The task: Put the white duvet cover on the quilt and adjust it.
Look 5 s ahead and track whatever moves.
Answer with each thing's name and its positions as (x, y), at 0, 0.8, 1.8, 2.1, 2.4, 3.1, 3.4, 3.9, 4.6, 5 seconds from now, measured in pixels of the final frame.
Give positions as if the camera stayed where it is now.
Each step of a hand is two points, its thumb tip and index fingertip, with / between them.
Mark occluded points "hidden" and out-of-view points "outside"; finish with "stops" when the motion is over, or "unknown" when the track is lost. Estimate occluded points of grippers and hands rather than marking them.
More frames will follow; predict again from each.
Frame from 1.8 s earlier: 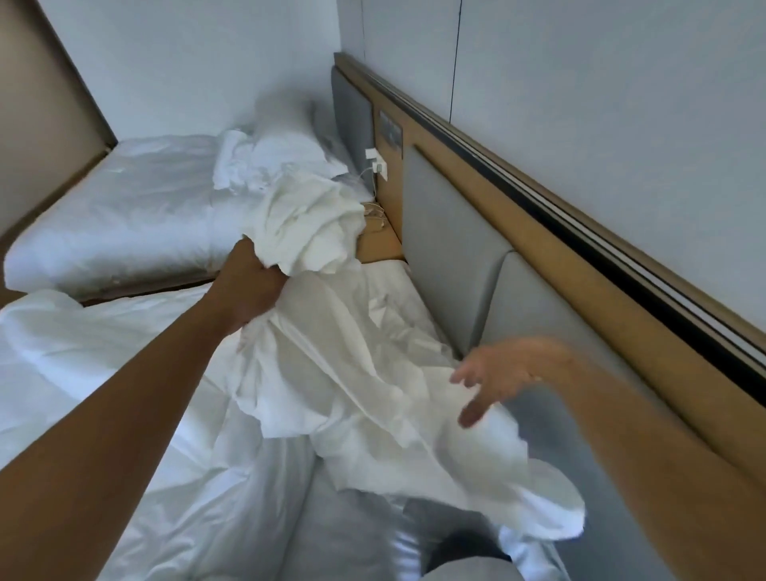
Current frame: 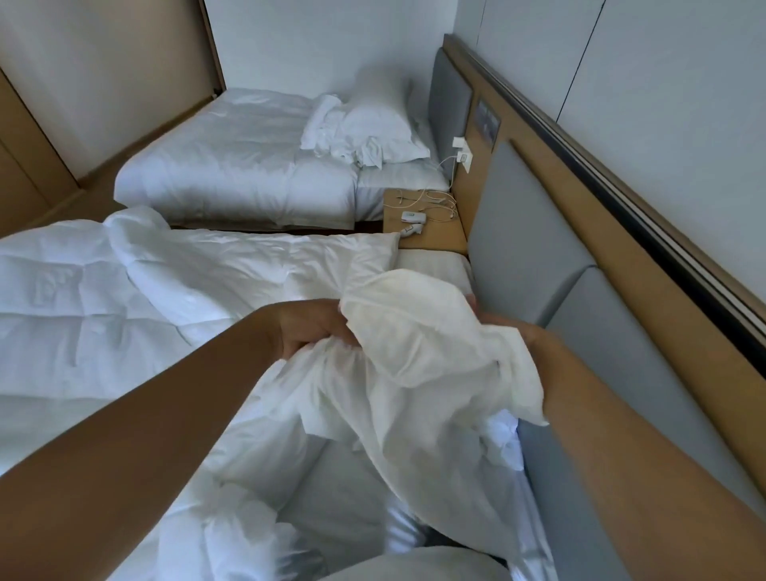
white duvet cover: (419, 383) (405, 382) (402, 380) (405, 395) (404, 395) (409, 390) (394, 380) (404, 376) (410, 358) (412, 356)
left hand: (368, 347)/(391, 339) (366, 335)/(384, 335) (370, 329)/(382, 317) (384, 429)/(406, 406) (378, 393)/(398, 374) (383, 382)/(407, 357) (379, 296)/(393, 320) (379, 331)/(401, 329) (397, 319)/(408, 315) (403, 331)/(411, 332)
right hand: (450, 315)/(441, 327) (410, 353)/(404, 351) (401, 400)/(393, 368) (418, 358)/(405, 342) (424, 352)/(408, 341) (428, 335)/(413, 328) (425, 410)/(398, 386) (444, 369)/(418, 352) (436, 345)/(419, 329) (447, 324)/(432, 309)

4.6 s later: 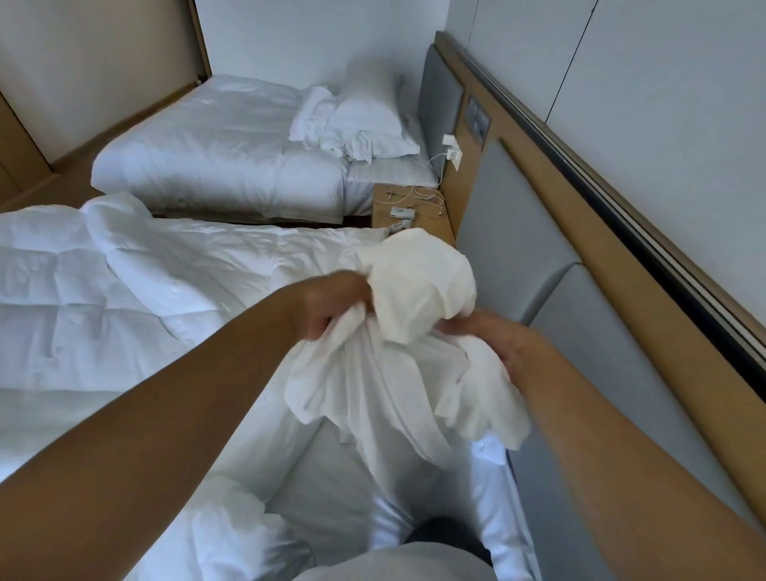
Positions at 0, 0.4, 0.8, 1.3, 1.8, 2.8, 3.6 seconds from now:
white duvet cover: (405, 347) (408, 345) (408, 330) (423, 353) (408, 335) (421, 354) (403, 360)
left hand: (393, 309)/(403, 306) (398, 321)/(407, 322) (390, 265)/(411, 265) (398, 370)/(431, 353) (388, 287)/(410, 300) (404, 370)/(416, 362) (367, 345)/(379, 350)
right hand: (432, 334)/(413, 320) (442, 314)/(427, 300) (439, 329)/(423, 312) (451, 296)/(432, 285) (442, 351)/(414, 328) (463, 309)/(444, 292) (435, 358)/(414, 340)

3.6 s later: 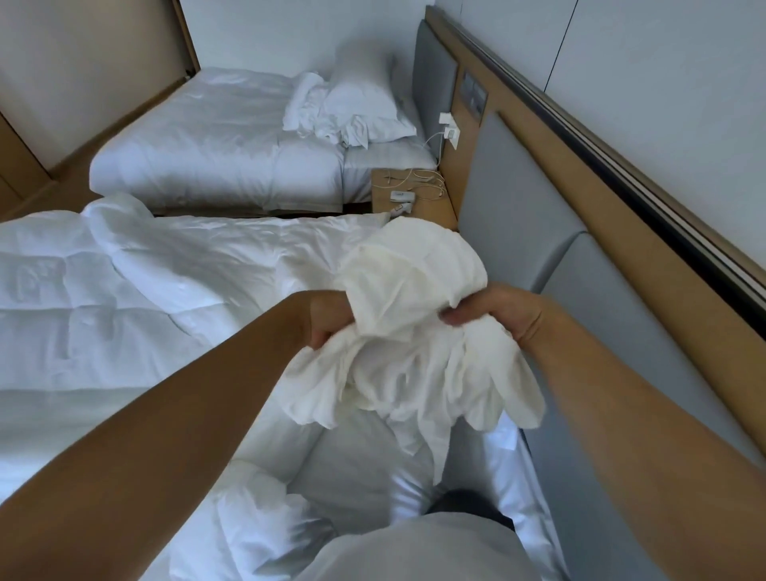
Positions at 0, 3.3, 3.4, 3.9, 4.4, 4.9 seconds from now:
white duvet cover: (413, 335) (434, 325) (433, 326) (429, 332) (437, 344) (429, 349)
left hand: (376, 324)/(388, 328) (401, 345)/(437, 331) (395, 334)/(436, 321) (417, 279)/(428, 284) (405, 348)/(442, 339) (403, 341)/(420, 339)

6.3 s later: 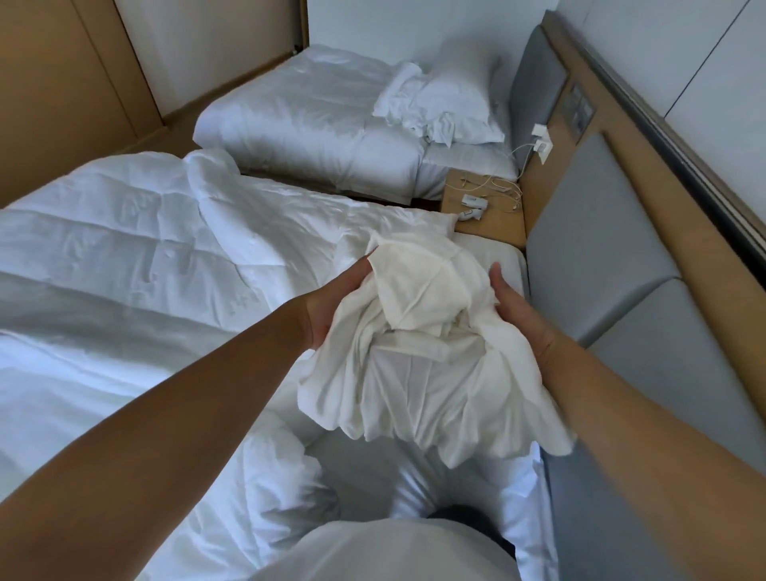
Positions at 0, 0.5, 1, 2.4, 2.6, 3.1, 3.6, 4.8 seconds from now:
white duvet cover: (425, 353) (415, 358) (427, 362) (408, 374) (377, 396) (376, 431) (416, 446) (407, 428)
left hand: (380, 254)/(411, 293) (385, 330)/(389, 325) (429, 391)/(430, 346) (379, 388)/(390, 364) (351, 401)/(369, 388) (346, 430)/(356, 423) (401, 455)/(424, 443) (317, 428)/(313, 437)
right hand: (486, 263)/(449, 288) (433, 373)/(425, 327) (466, 332)/(460, 333) (401, 364)/(399, 349) (373, 383)/(379, 372) (410, 439)/(405, 440) (442, 471)/(449, 471) (420, 450)/(426, 443)

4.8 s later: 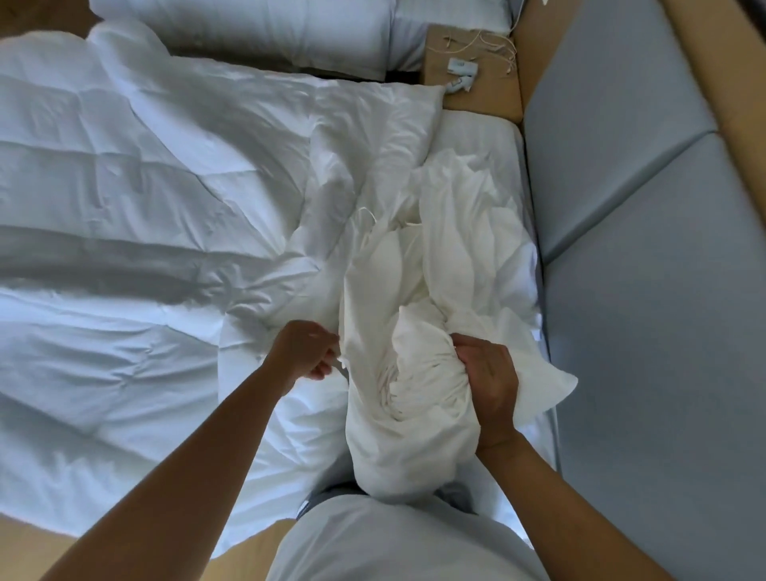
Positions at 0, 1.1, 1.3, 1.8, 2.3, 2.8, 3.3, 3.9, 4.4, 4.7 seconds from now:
white duvet cover: (431, 329) (434, 401) (433, 402) (423, 404) (414, 385) (407, 348) (401, 342) (384, 329) (378, 341) (377, 331)
white quilt: (180, 270) (185, 363) (164, 365) (107, 308) (158, 264) (153, 231) (151, 224) (131, 232) (131, 239) (132, 240)
left hand: (333, 340)/(331, 348) (325, 458)/(325, 452) (323, 452)/(327, 443) (386, 416)/(364, 383) (348, 408)/(352, 368) (375, 373)/(366, 339) (319, 410)/(328, 395) (347, 421)/(339, 343) (344, 415)/(364, 354) (321, 395)/(350, 377)
right hand: (445, 348)/(454, 342) (448, 469)/(449, 472) (439, 473)/(441, 477) (383, 475)/(383, 475) (388, 435)/(386, 439) (386, 395)/(384, 383) (388, 384)/(388, 352) (367, 363)/(374, 351) (351, 375)/(351, 347) (363, 372)/(360, 330)

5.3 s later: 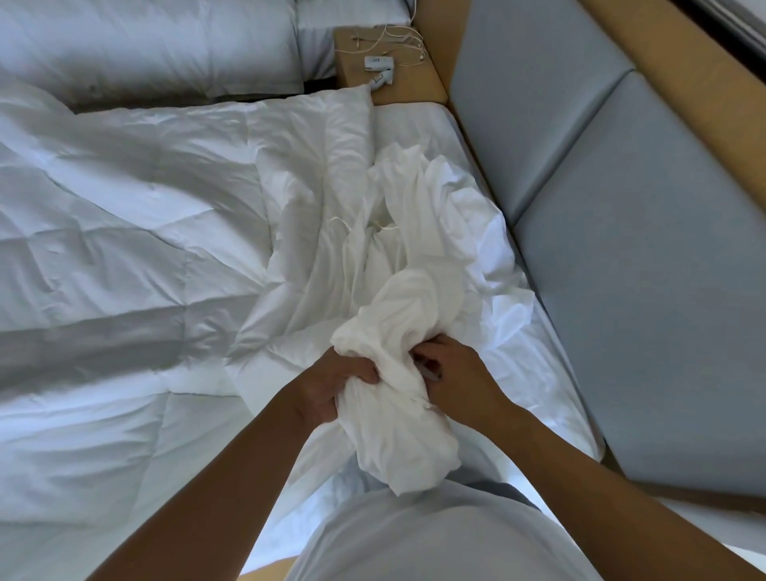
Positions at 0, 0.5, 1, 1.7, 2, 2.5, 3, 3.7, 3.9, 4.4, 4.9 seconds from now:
white duvet cover: (413, 317) (410, 316) (403, 314) (393, 314) (397, 314) (398, 313) (394, 313) (405, 310) (401, 310) (397, 311) (395, 315)
white quilt: (174, 294) (171, 293) (164, 293) (146, 308) (152, 308) (165, 300) (160, 302) (173, 294) (168, 297) (168, 292) (165, 289)
left hand: (382, 385)/(397, 357) (374, 386)/(395, 356) (351, 393)/(357, 391) (400, 387)/(387, 366) (395, 370)/(386, 371) (386, 373)/(376, 376) (375, 369)/(364, 367) (375, 361)/(366, 367) (368, 351)/(357, 359) (382, 370)/(366, 372) (352, 386)/(333, 391)
right hand: (413, 368)/(403, 358) (417, 371)/(410, 374) (428, 367)/(421, 363) (414, 368)/(413, 368) (406, 372)/(410, 352) (422, 379)/(430, 348) (456, 310)/(464, 323) (403, 343)/(419, 348) (396, 368)/(404, 345) (396, 346)/(387, 361) (420, 347)/(414, 349)

